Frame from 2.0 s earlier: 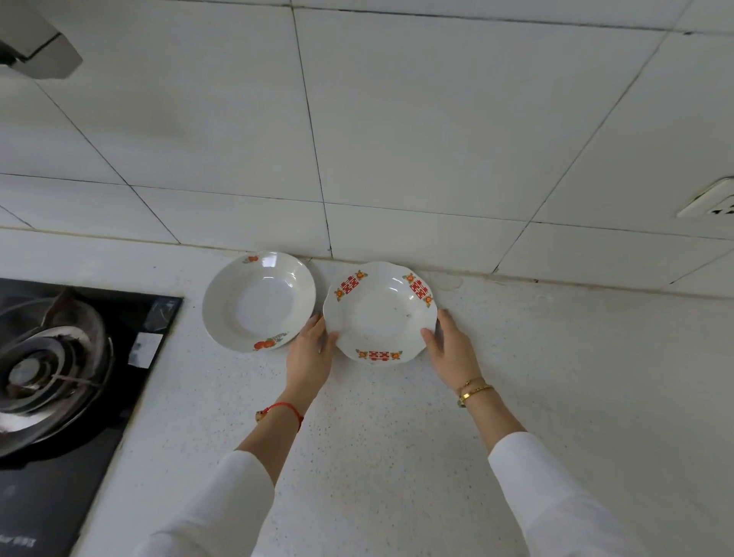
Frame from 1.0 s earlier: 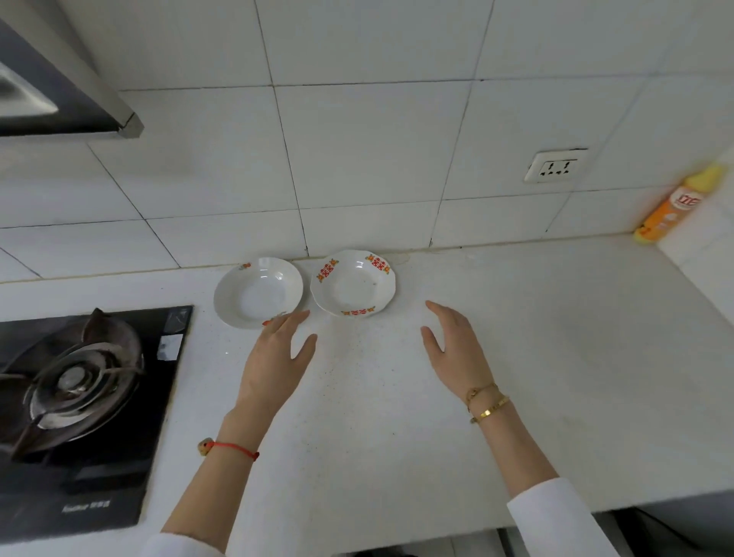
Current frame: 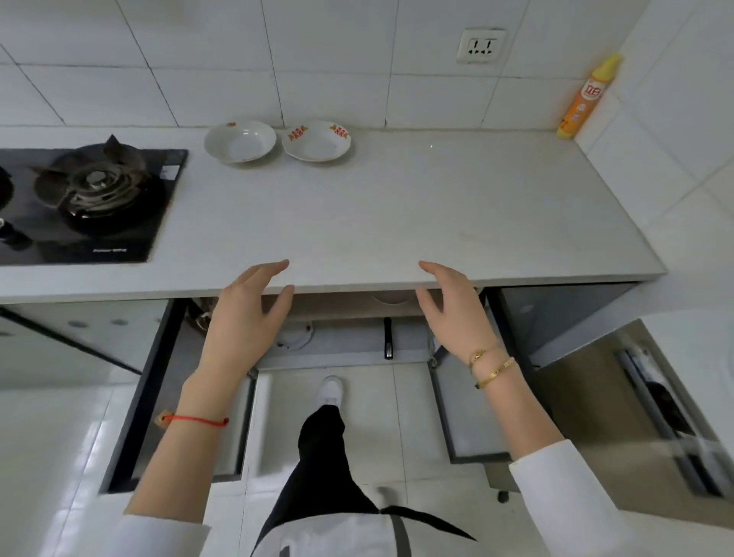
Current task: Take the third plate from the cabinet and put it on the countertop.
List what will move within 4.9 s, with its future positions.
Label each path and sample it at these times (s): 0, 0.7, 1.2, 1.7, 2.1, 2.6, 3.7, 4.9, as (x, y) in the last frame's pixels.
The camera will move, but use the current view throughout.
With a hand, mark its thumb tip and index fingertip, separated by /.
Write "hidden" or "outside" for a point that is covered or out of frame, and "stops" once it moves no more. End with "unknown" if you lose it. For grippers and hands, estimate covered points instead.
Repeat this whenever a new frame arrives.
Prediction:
white plate with pink flowers: (392, 297) (392, 297) (392, 297) (392, 297) (392, 297) (392, 297) (382, 315) (359, 340)
left hand: (288, 289)/(286, 262) (330, 332)/(329, 307) (355, 308)/(356, 290) (360, 332)/(359, 319) (364, 330)/(361, 318) (366, 295)/(360, 285) (359, 321)/(361, 311) (335, 353)/(334, 339)
right hand: (420, 288)/(420, 262) (460, 330)/(460, 305) (452, 302)/(453, 284) (422, 327)/(423, 314) (414, 324)/(417, 313) (413, 291)/(418, 284) (405, 317)/(405, 308) (386, 342)/(387, 327)

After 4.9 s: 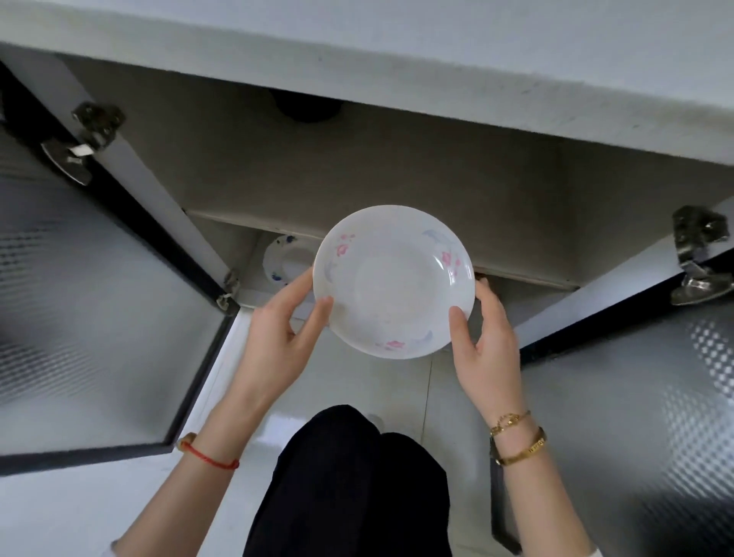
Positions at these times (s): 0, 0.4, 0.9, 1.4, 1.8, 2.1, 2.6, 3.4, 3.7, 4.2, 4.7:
white plate with pink flowers: (393, 281) (416, 250) hidden hidden hidden outside outside outside stops
left hand: (328, 297)/(335, 265) (254, 292)/(274, 222) unknown
right hand: (455, 307)/(465, 273) (550, 311)/(553, 251) unknown

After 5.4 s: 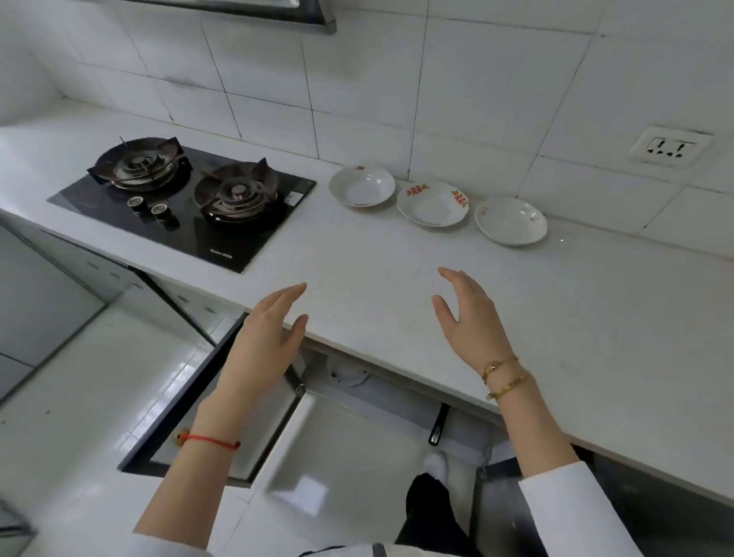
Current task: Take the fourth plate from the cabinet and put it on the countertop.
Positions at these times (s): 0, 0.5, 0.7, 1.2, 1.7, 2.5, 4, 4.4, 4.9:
scalloped white plate with blue flowers: (349, 370) (349, 370) (349, 370) (349, 370) (349, 370) (349, 370) (342, 378) (329, 387) (318, 388)
left hand: (303, 317)/(304, 284) (184, 422)/(192, 380) (170, 440)/(180, 398) (205, 449)/(210, 410) (244, 406)/(248, 381) (304, 400)/(307, 387) (326, 389)/(323, 378) (313, 400)/(309, 385) (302, 402)/(298, 389)
right hand: (436, 296)/(440, 268) (341, 401)/(349, 365) (334, 417)/(340, 381) (349, 420)/(352, 388) (340, 395)/(341, 374) (354, 404)/(356, 394) (359, 389)/(362, 379) (348, 398)/(350, 386) (339, 395)/(340, 382)

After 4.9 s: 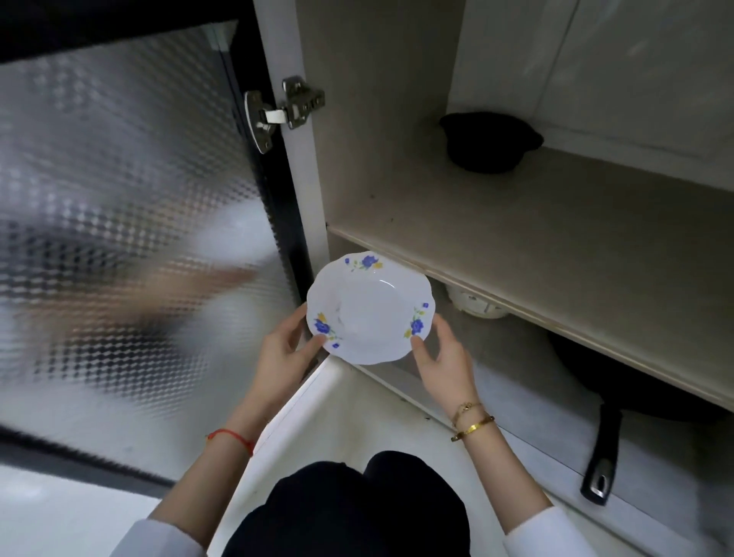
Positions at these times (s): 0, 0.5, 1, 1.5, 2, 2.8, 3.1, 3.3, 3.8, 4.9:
scalloped white plate with blue flowers: (370, 308) (358, 303) (362, 272) (346, 239) (142, 64) hidden hidden hidden hidden outside
left hand: (329, 333)/(326, 299) (308, 335)/(297, 294) (313, 309)/(296, 270) (287, 282)/(272, 244) outside unknown
right hand: (415, 338)/(419, 312) (409, 338)/(410, 309) (414, 308)/(420, 276) (410, 285)/(419, 248) (418, 239)/(426, 157) unknown

